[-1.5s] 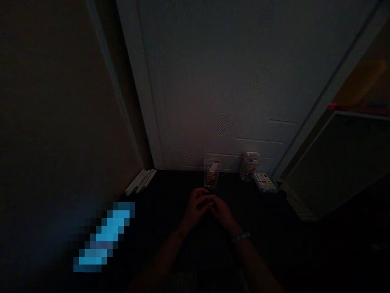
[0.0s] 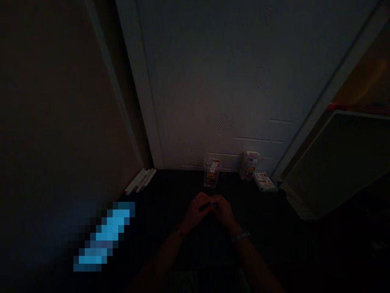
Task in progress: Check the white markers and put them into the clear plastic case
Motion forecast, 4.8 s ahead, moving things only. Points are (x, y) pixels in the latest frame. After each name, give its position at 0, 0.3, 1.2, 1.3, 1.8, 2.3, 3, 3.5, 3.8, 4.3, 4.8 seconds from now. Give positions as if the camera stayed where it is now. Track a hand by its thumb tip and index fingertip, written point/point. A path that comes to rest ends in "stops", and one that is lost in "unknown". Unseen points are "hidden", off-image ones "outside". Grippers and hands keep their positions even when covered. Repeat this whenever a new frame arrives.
white marker: (212, 204) (212, 203) (204, 191) (204, 190) (206, 190) (207, 190) (208, 191) (208, 191) (208, 191) (208, 190) (201, 196)
left hand: (214, 207)/(218, 200) (213, 207)/(217, 201) (195, 188)/(195, 185) (194, 188)/(195, 186) (195, 188)/(195, 188) (194, 188)/(197, 189) (196, 189)/(197, 196) (196, 189)/(198, 193) (196, 189)/(198, 192) (195, 189)/(198, 189) (204, 196)/(206, 194)
right hand: (211, 206)/(208, 202) (211, 205)/(208, 200) (215, 196)/(212, 188) (219, 192)/(214, 187) (221, 192)/(218, 189) (222, 191)/(220, 191) (224, 190)/(221, 191) (223, 191)/(221, 190) (223, 190)/(221, 190) (223, 191)/(221, 190) (204, 209)/(202, 204)

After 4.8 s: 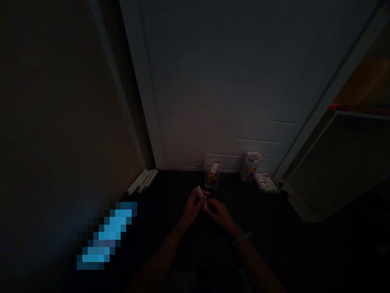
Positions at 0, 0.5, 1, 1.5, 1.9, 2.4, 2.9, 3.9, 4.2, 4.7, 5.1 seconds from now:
white marker: (202, 197) (210, 202) (230, 169) (214, 162) hidden hidden hidden hidden hidden hidden hidden
white marker: hidden hidden hidden hidden hidden hidden hidden (175, 179) (207, 189) (224, 187) (208, 196)
left hand: (205, 196)/(207, 195) (211, 205)/(212, 203) (208, 200)/(208, 202) (208, 202)/(209, 205) (208, 203)/(209, 205) (180, 188)/(176, 180) (169, 187)/(159, 180) (172, 187)/(175, 183) (203, 201)/(200, 197) (215, 202)/(216, 198) (204, 195)/(206, 192)
right hand: (205, 210)/(203, 204) (215, 205)/(217, 193) (252, 168)/(246, 164) (219, 153)/(217, 152) (209, 162)/(208, 160) (227, 185)/(227, 178) (225, 193)/(226, 187) (223, 195)/(221, 190) (217, 197)/(210, 194) (222, 194)/(220, 191) (210, 201)/(209, 194)

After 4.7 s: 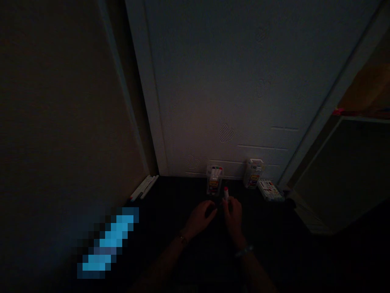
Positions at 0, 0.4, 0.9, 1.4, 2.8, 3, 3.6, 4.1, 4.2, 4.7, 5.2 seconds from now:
white marker: (226, 195) (210, 203) (208, 196) (211, 197) (211, 199) stops
left hand: (217, 210)/(218, 205) (206, 202)/(208, 199) (197, 196)/(200, 199) (199, 197)/(202, 200) (200, 197)/(201, 203) (199, 196)/(200, 204) (199, 197)/(202, 199) (200, 197)/(201, 202) (199, 197)/(202, 199) stops
right hand: (224, 201)/(222, 198) (213, 208)/(211, 201) (226, 198)/(226, 191) (225, 198)/(221, 194) (226, 198)/(223, 206) (226, 198)/(223, 206) (225, 199)/(222, 205) stops

